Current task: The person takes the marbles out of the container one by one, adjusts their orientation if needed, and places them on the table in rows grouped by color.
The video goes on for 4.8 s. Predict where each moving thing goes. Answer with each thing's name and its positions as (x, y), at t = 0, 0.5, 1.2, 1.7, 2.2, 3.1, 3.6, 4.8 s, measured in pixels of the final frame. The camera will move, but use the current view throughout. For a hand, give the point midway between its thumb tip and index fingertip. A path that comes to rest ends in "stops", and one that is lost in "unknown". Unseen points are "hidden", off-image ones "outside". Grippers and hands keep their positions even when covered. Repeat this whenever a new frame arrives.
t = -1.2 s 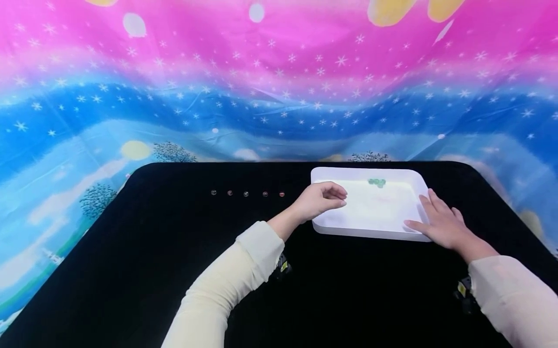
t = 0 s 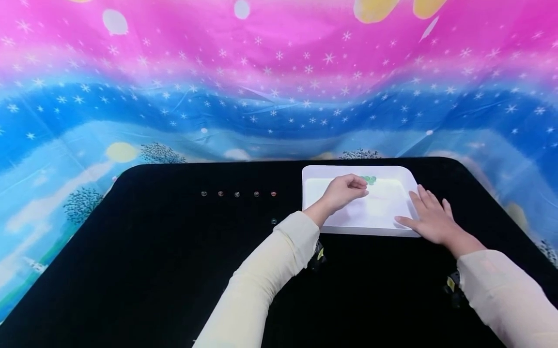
left hand: (371, 188) (375, 186) (378, 176) (378, 177) (375, 181) (377, 185) (376, 184) (369, 184)

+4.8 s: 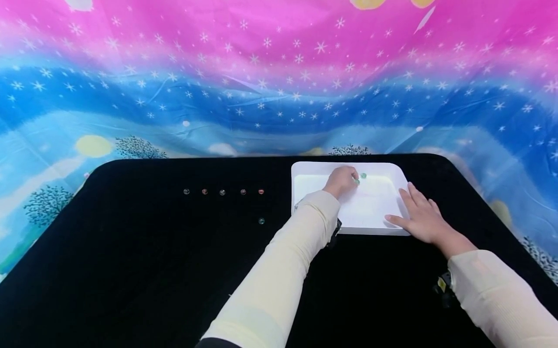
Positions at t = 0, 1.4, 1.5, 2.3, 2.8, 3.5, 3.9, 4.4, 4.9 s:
green glass marble: (357, 182) (360, 184) (359, 183) (351, 182) (355, 181) (338, 184) (321, 189) (291, 198) (263, 211)
left hand: (360, 181) (361, 184) (359, 184) (352, 184) (359, 183) (341, 185) (324, 191) (295, 200) (267, 212)

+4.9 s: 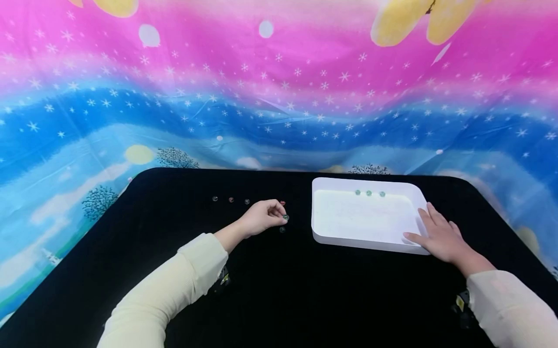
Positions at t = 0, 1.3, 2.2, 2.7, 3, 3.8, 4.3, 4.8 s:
green glass marble: (286, 217) (263, 225) stops
left hand: (289, 219) (265, 227) (265, 227) (272, 218) (290, 218) (340, 213) (349, 205) (357, 202)

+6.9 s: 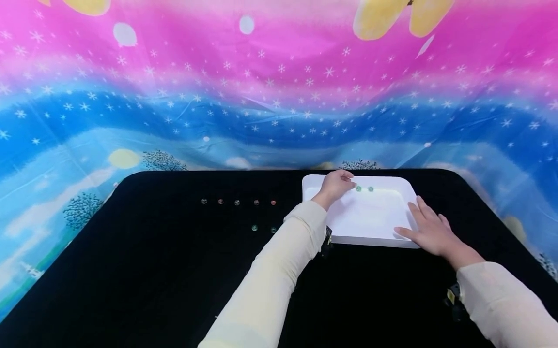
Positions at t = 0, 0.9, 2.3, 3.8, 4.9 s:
green glass marble: (348, 188) (348, 188) (342, 187) (337, 187) (334, 187)
left hand: (358, 181) (352, 189) (346, 191) (340, 189) (336, 188)

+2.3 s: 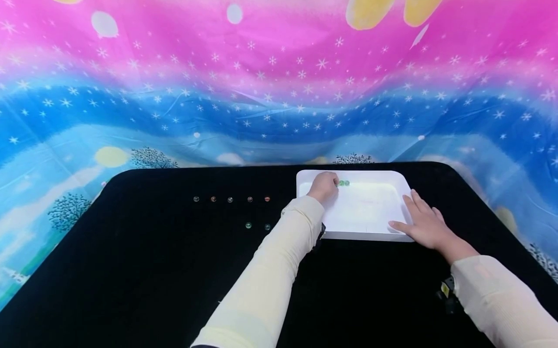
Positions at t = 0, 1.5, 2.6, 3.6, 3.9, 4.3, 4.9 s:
green glass marble: (337, 183) (331, 183) stops
left hand: (341, 186) (334, 185) (331, 183) (329, 184) (329, 183) stops

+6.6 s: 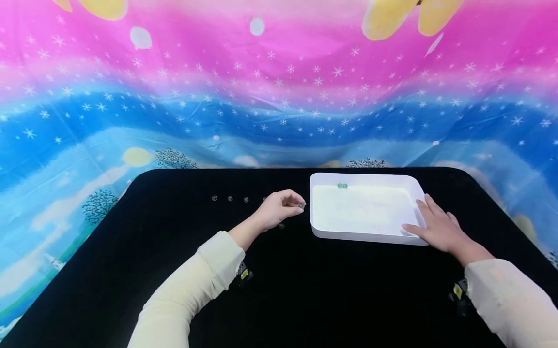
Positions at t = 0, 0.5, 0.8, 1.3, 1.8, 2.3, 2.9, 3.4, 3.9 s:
green glass marble: (303, 206) (277, 214) (262, 220) (246, 222) (244, 222) stops
left hand: (306, 207) (281, 215) (266, 219) (249, 223) (247, 224) (247, 222) (247, 220) (247, 220) (251, 209)

